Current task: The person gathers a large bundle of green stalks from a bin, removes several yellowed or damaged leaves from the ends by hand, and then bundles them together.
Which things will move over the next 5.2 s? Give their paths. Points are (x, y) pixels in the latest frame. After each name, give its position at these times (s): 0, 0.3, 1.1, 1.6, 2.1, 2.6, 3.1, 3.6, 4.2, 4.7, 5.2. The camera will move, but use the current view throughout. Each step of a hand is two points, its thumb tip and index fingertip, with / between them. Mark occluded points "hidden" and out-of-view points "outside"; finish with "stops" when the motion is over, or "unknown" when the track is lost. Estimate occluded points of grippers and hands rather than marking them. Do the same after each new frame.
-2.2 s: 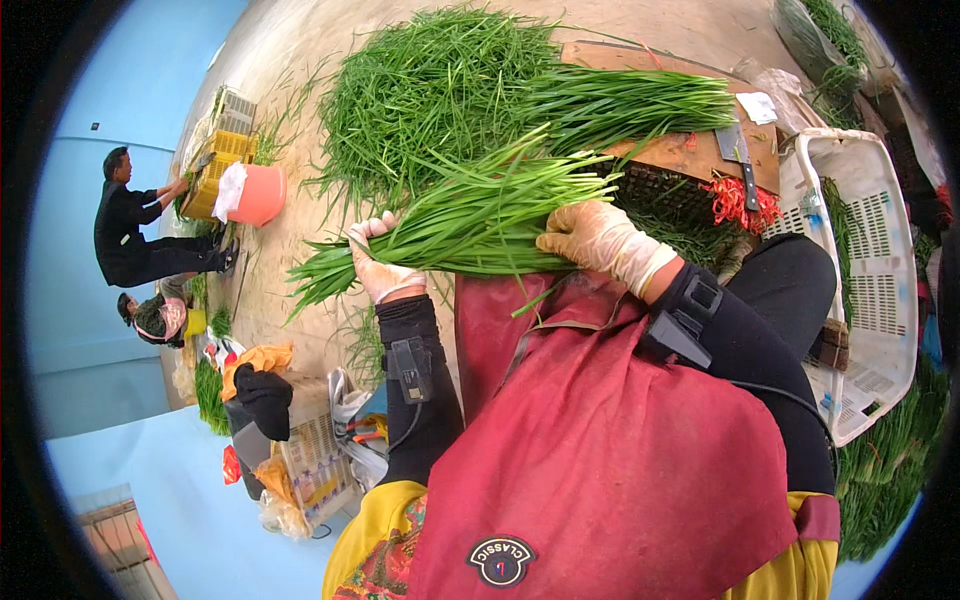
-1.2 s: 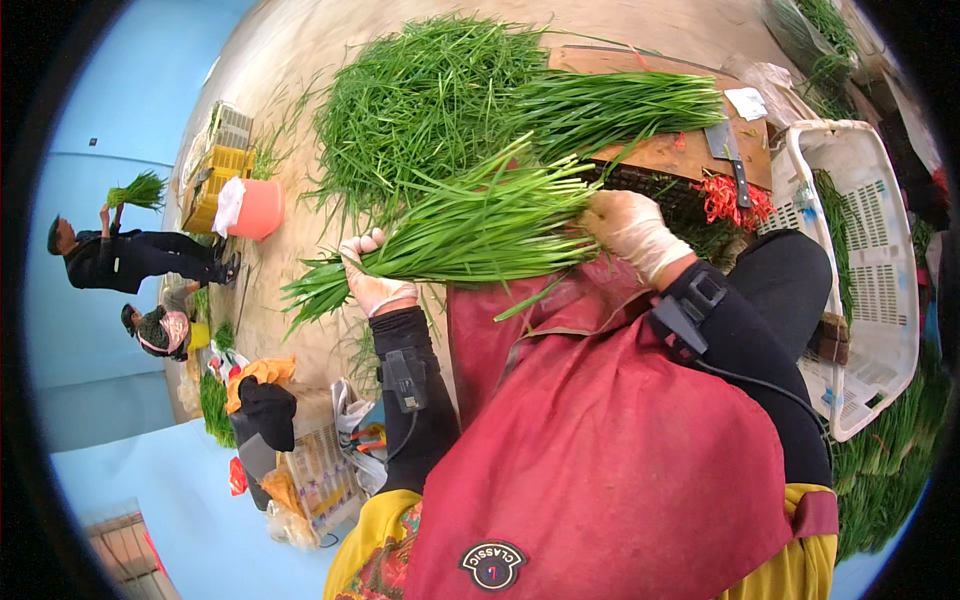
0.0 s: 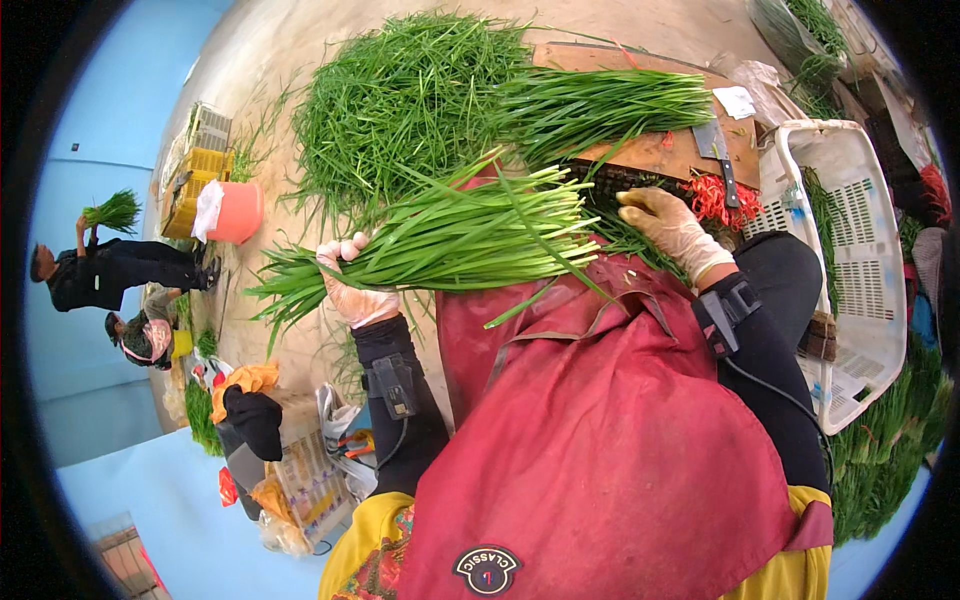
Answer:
left hand: (318, 254)/(332, 255) (317, 259)/(332, 261) (315, 261)/(331, 268) (322, 259)/(335, 278) (316, 260)/(331, 272) (310, 269)/(320, 271) (312, 266)/(325, 268) stops
right hand: (623, 213)/(625, 204) (547, 230)/(561, 224) (578, 227)/(568, 215) (592, 188)/(610, 193) (653, 238)/(658, 229) (567, 246)/(547, 226) (552, 226)/(548, 222) (581, 202)/(581, 199) (529, 220)/(529, 211) (601, 209)/(604, 202) (560, 233)/(545, 223)

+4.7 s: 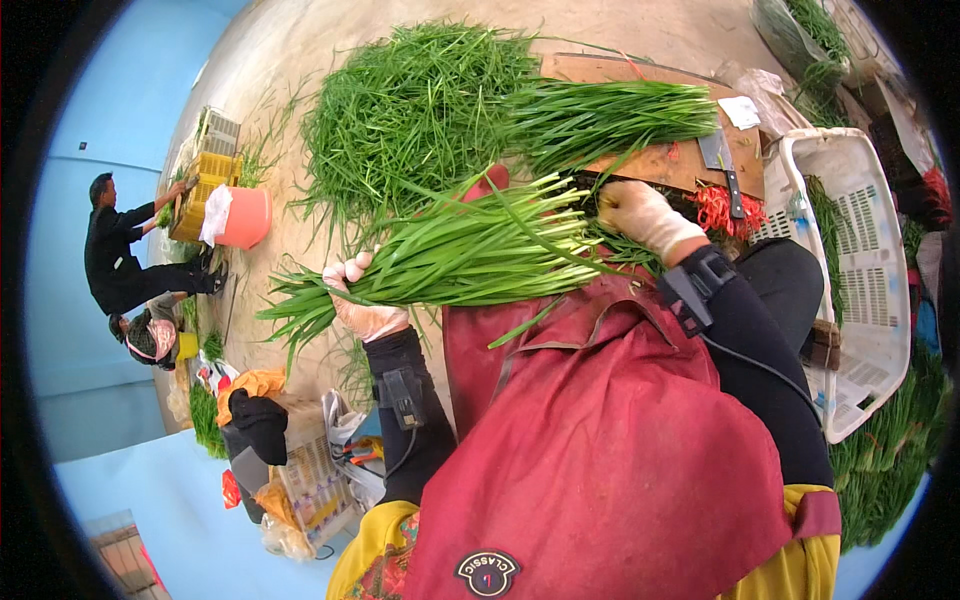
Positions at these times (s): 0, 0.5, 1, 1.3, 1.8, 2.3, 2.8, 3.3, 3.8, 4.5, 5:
bundle of green chive stalks: (447, 255) (451, 253) (444, 256) (442, 255) (446, 255) (444, 254) (447, 253) (443, 252) (448, 253) (456, 250) (438, 226)
left hand: (324, 278)/(337, 277) (321, 272)/(337, 274) (325, 275)/(338, 274) (323, 279)/(343, 278) (330, 275)/(344, 276) (331, 276)/(346, 276) (332, 268)/(347, 271) (332, 261)/(346, 266) (334, 257)/(347, 266) (330, 255)/(340, 260) (312, 204)/(328, 211)
right hand: (607, 221)/(610, 213) (566, 245)/(551, 235) (546, 260)/(562, 246) (523, 241)/(536, 219) (623, 232)/(629, 229) (540, 236)/(546, 232) (609, 221)/(610, 218) (552, 238)/(558, 232) (552, 239)/(556, 233) (606, 238)/(603, 229) (625, 265)/(621, 258)

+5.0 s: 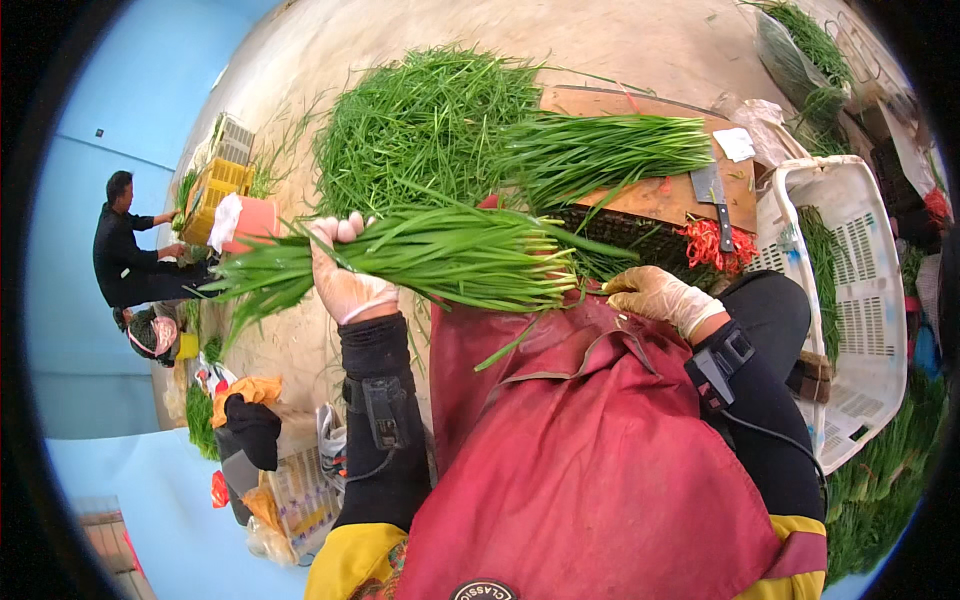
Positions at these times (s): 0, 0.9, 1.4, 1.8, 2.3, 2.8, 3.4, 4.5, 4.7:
bundle of green chive stalks: (427, 255) (496, 328) (502, 330) (505, 334) (508, 335) (530, 301) (568, 278) (562, 297) (568, 303)
left hand: (313, 227)/(327, 235) (480, 408)/(482, 389) (464, 439)/(500, 413) (386, 430)/(446, 400) (399, 283)/(409, 272) (538, 327)/(539, 267) (500, 237)/(609, 281) (573, 234)/(608, 268) (590, 252)/(606, 267)
right hand: (610, 298)/(608, 290) (593, 240)/(566, 252) (581, 239)/(558, 244) (583, 239)/(558, 241) (589, 232)/(563, 230) (578, 221)/(543, 207) (703, 193)/(632, 142) (653, 254)/(607, 209) (628, 225)/(605, 193)

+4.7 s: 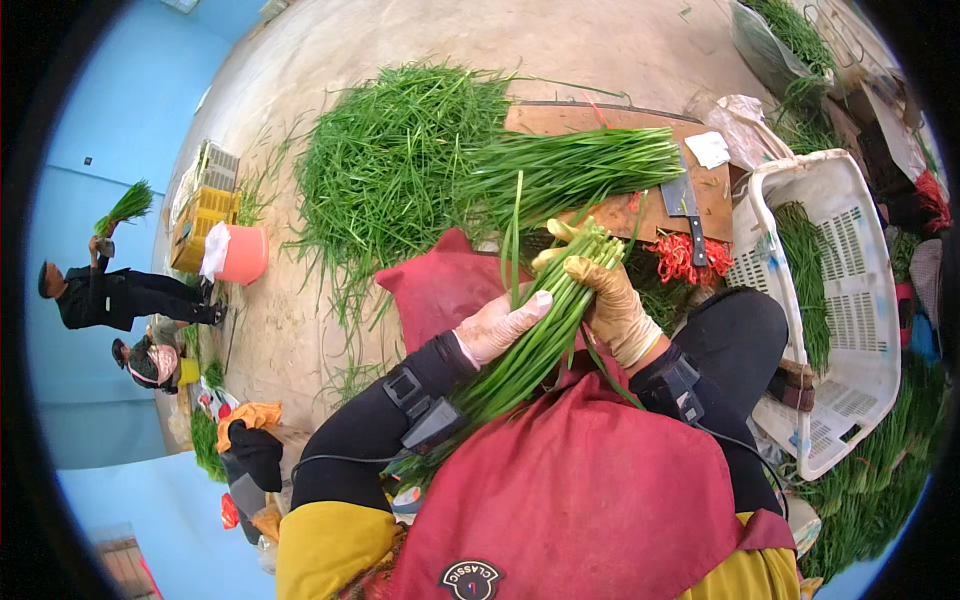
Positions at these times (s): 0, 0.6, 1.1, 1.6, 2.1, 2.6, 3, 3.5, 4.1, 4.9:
left hand: (543, 293)/(565, 300) (516, 329)/(533, 314) (540, 294)/(573, 267) (530, 309)/(576, 332) (535, 334)/(571, 337) (533, 328)/(566, 333) (538, 336)/(563, 338) (521, 346)/(556, 330) (539, 365)/(557, 343) (521, 353)/(564, 341)
right hand: (578, 265)/(560, 227) (615, 269)/(579, 214) (599, 275)/(573, 231) (585, 293)/(576, 237) (594, 264)/(579, 249) (632, 234)/(623, 212) (568, 317)/(557, 300) (648, 274)/(641, 235) (616, 253)/(611, 235) (652, 211)/(613, 183)

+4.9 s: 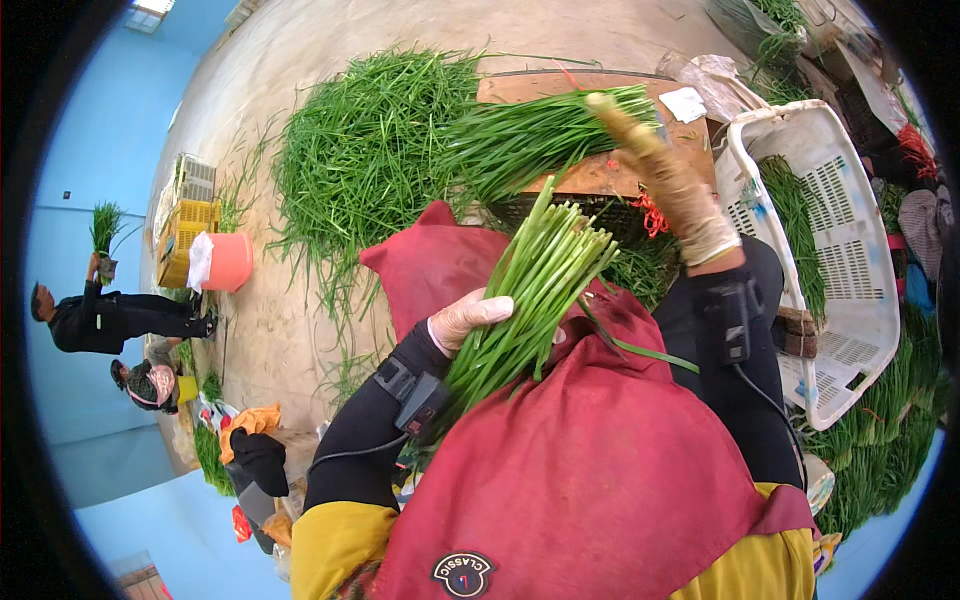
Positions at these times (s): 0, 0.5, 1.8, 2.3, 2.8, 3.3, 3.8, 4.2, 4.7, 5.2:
bundle of green chive stalks: (519, 304) (524, 315) (518, 321) (523, 324) (517, 317) (507, 295) (502, 304) (519, 309) stops
left hand: (511, 308)/(556, 297) (532, 333)/(553, 309) (533, 337)/(549, 307) (538, 341)/(553, 306) (514, 321)/(551, 305) (521, 277)/(541, 258) (490, 252)/(511, 252) (508, 254)/(547, 257) (532, 283)/(555, 270) (536, 294)/(548, 272)
right hand: (630, 152)/(588, 132) (561, 251)/(547, 219) (645, 191)/(642, 175) (554, 224)/(550, 223) (561, 178)/(539, 176) (579, 242)/(553, 216) (581, 241)/(551, 198) (590, 243)/(553, 197) (560, 232)/(555, 217) (555, 246)/(539, 228)

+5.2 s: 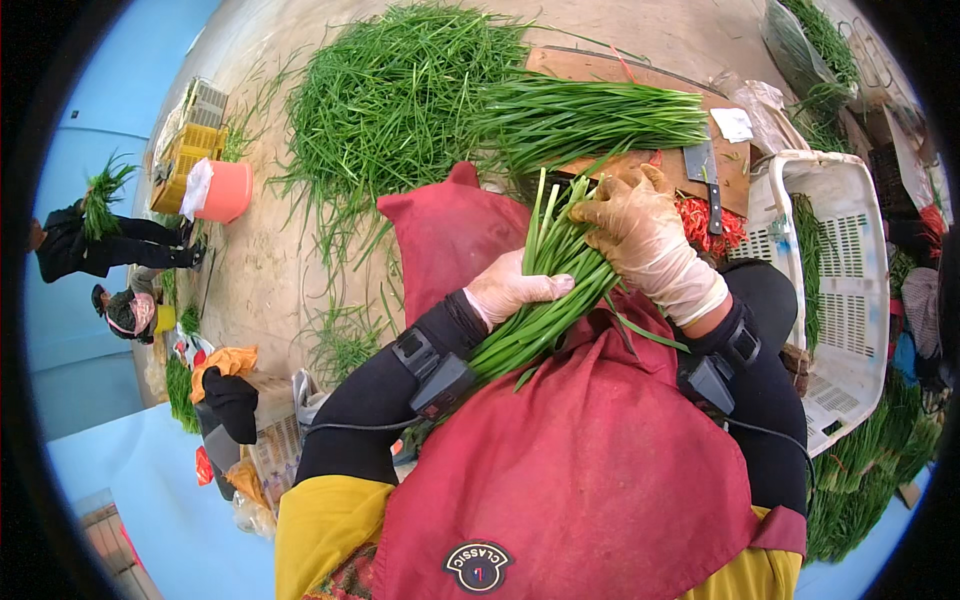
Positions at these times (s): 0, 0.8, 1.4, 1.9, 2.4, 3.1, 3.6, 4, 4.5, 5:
bundle of green chive stalks: (549, 292) (537, 282) (523, 280) (529, 282) (522, 278) (534, 277) (542, 279) stops
left hand: (570, 282)/(581, 261) (541, 251)/(571, 245) (513, 244)/(546, 234) (528, 279)/(557, 258) (512, 267)/(533, 258) (517, 278)/(537, 267) (531, 286)/(542, 261) stops
right hand: (595, 236)/(582, 214) (637, 252)/(626, 250) (599, 252)/(575, 209) (606, 244)/(594, 195) (590, 242)/(593, 228) (685, 215)/(682, 210) (615, 210)/(612, 204) (743, 210)/(732, 194) (658, 238)/(653, 229) (637, 280)/(626, 273)

